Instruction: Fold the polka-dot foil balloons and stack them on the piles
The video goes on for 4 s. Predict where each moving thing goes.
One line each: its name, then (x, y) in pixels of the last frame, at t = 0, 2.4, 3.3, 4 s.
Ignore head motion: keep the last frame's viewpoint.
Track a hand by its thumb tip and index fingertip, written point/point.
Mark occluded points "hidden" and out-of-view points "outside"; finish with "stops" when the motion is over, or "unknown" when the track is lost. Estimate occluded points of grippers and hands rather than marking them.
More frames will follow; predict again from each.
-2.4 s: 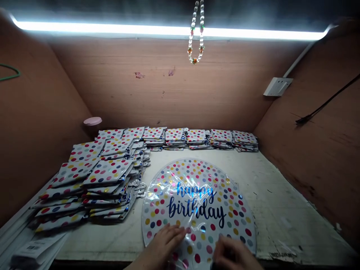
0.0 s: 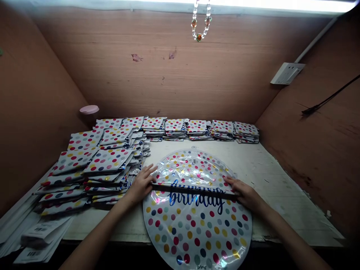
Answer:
polka-dot happy birthday foil balloon: (192, 172) (199, 186) (190, 186) (197, 196)
left hand: (149, 185)/(156, 182) (185, 202)/(188, 204) (197, 204)/(195, 188) (181, 199)/(186, 197)
right hand: (233, 194)/(229, 191) (209, 196)/(207, 199) (199, 185)/(203, 181) (209, 200)/(207, 202)

